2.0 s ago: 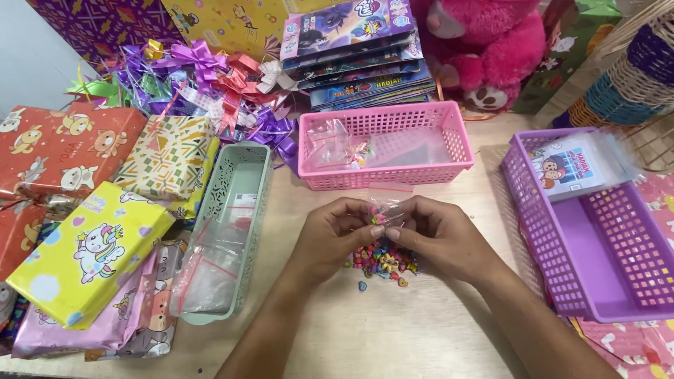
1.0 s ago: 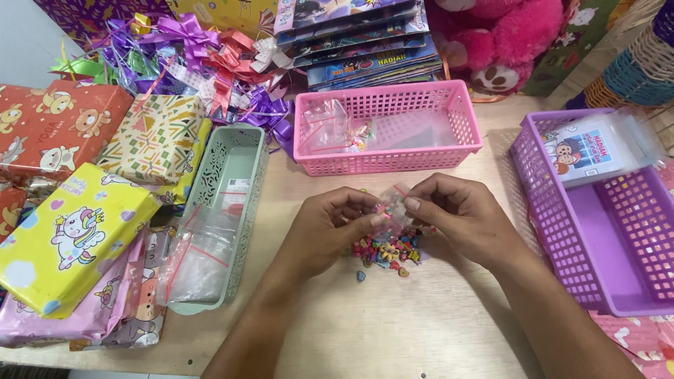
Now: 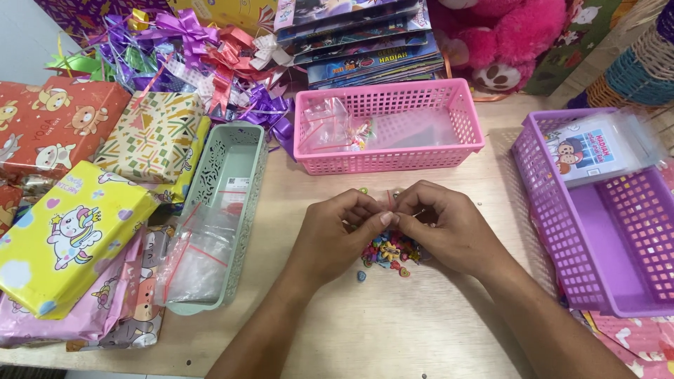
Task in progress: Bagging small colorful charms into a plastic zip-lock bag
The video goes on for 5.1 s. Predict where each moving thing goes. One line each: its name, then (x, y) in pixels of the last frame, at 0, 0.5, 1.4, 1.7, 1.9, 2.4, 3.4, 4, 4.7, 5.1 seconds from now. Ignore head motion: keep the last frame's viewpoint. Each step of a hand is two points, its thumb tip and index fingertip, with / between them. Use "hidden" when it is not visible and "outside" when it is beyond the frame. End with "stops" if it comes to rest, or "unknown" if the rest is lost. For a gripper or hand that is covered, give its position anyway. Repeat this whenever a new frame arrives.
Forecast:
left hand: (390, 216)/(383, 214) (395, 219)/(387, 217) (385, 221)/(387, 216) (379, 222)/(385, 216) (377, 223)/(383, 218) (383, 224)/(385, 220) (384, 214)/(379, 223) (379, 217)/(375, 227) (378, 225)/(373, 236) (381, 229)/(375, 238)
right hand: (393, 223)/(400, 223) (390, 226)/(390, 202) (383, 236)/(389, 208) (385, 237)/(388, 215) (387, 227)/(389, 220) (392, 222)/(390, 223) (392, 220)/(393, 223) (395, 224)/(396, 221) (396, 221)/(390, 219) (391, 222)/(388, 209)

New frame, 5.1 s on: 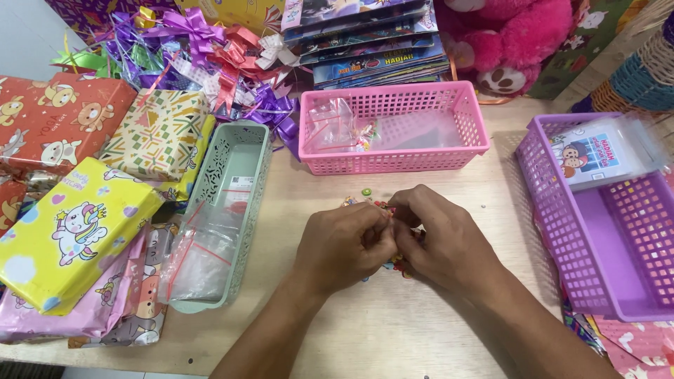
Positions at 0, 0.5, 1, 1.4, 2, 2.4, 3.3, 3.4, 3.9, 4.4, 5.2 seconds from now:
small clear zip-lock bag: (388, 216) (385, 220) (389, 221) (396, 206) (388, 205) (387, 209) (394, 194) (395, 195) (389, 185) (386, 203) (387, 227)
left hand: (386, 229)/(380, 239) (386, 247)/(397, 194) (397, 237)/(401, 206) (373, 218)/(377, 177) (362, 189)/(354, 167) (371, 198)/(364, 173) (380, 217)/(380, 195) (377, 218)/(379, 197) (375, 207)/(372, 185) (389, 209)/(387, 203) (383, 199)/(386, 204)
right hand: (396, 222)/(394, 210) (403, 225)/(399, 221) (397, 222)/(404, 224) (408, 206)/(410, 203) (395, 222)/(406, 217) (403, 232)/(404, 222) (406, 209)/(409, 209) (405, 211)/(409, 210) (401, 210)/(404, 210) (392, 224)/(397, 217) (394, 221)/(400, 228)

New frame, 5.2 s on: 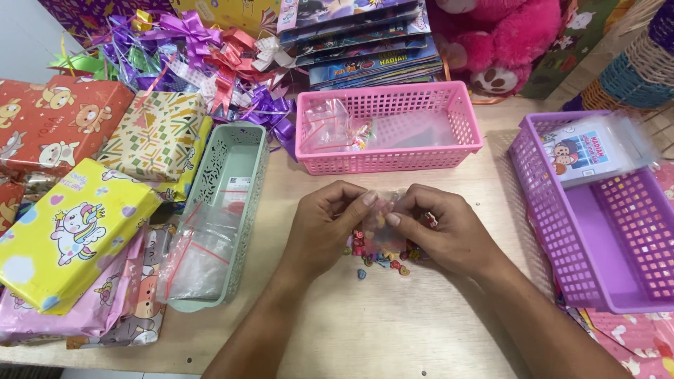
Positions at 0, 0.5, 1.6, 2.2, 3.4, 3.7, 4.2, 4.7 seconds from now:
small clear zip-lock bag: (383, 224) (390, 192) (395, 184) (394, 185) (226, 194) (222, 214) stops
small clear zip-lock bag: (325, 124) (325, 124) (325, 124) (325, 124) (325, 124) (325, 124) (325, 124) (345, 133)
left hand: (379, 196)/(382, 201) (388, 213)/(381, 201) (383, 213)/(372, 181) (386, 213)/(370, 179) (390, 219)/(385, 204) (379, 227)/(378, 208) (376, 221)/(380, 206) (345, 183)/(338, 176)
right hand: (390, 218)/(396, 225) (395, 217)/(399, 221) (400, 216)/(409, 226) (396, 219)/(403, 229) (232, 203)/(255, 212) (240, 183)/(263, 187) (335, 149)/(337, 137) (358, 129)/(352, 122)

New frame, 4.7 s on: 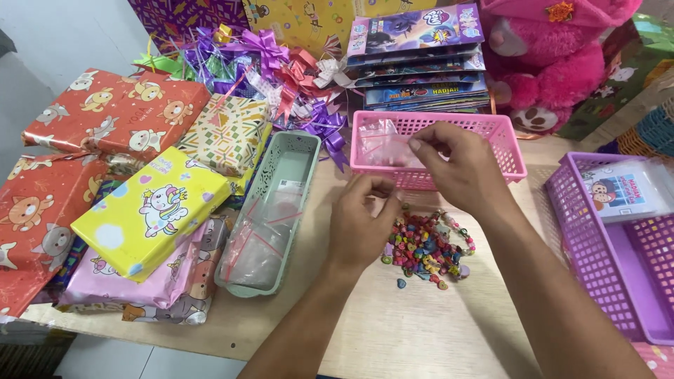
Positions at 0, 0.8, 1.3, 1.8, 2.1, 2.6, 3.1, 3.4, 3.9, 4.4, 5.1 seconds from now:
small clear zip-lock bag: (399, 151) (425, 216) (424, 216) (426, 217) (422, 220) (423, 220) (428, 225) stops
left hand: (401, 195)/(394, 188) (421, 209)/(418, 198) (426, 211)/(414, 206) (435, 223)/(428, 220) (428, 224)/(426, 221) (427, 226)/(428, 221) (428, 229)/(430, 225) (434, 234)/(433, 229) (434, 236)/(433, 233) (429, 233)/(430, 231) (428, 229)/(429, 228)
right hand: (416, 148)/(410, 141) (443, 215)/(435, 215) (435, 225)/(436, 228) (429, 234)/(437, 235) (429, 238)/(438, 233) (434, 235)/(434, 225) (441, 229)/(437, 221) (441, 228)/(435, 224) (443, 231)/(440, 233) (444, 228)/(442, 230) (441, 234)/(436, 232)

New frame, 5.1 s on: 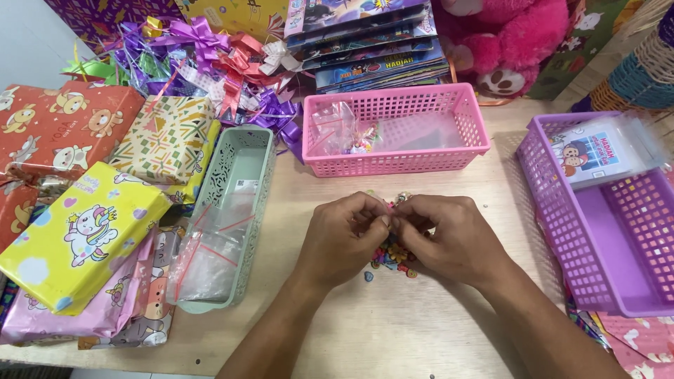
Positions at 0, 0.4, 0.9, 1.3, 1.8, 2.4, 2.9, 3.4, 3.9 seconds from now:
small clear zip-lock bag: (390, 214) (388, 206) (387, 211) (388, 213) (389, 213) (386, 217) (390, 219) (397, 200) (388, 205)
left hand: (384, 220)/(386, 217) (394, 209)/(389, 218) (387, 210)/(382, 221) (380, 214)/(376, 224) (383, 217)/(380, 230) (393, 242)/(390, 202) (406, 236)/(399, 204) (373, 216)/(365, 164) (368, 197)/(357, 168)
right hand: (399, 223)/(394, 221) (399, 216)/(394, 217) (395, 215)/(397, 218) (402, 211)/(407, 218) (394, 222)/(394, 209) (408, 217)/(403, 213) (404, 217)/(403, 215) (406, 198)/(410, 194) (388, 218)/(419, 225)

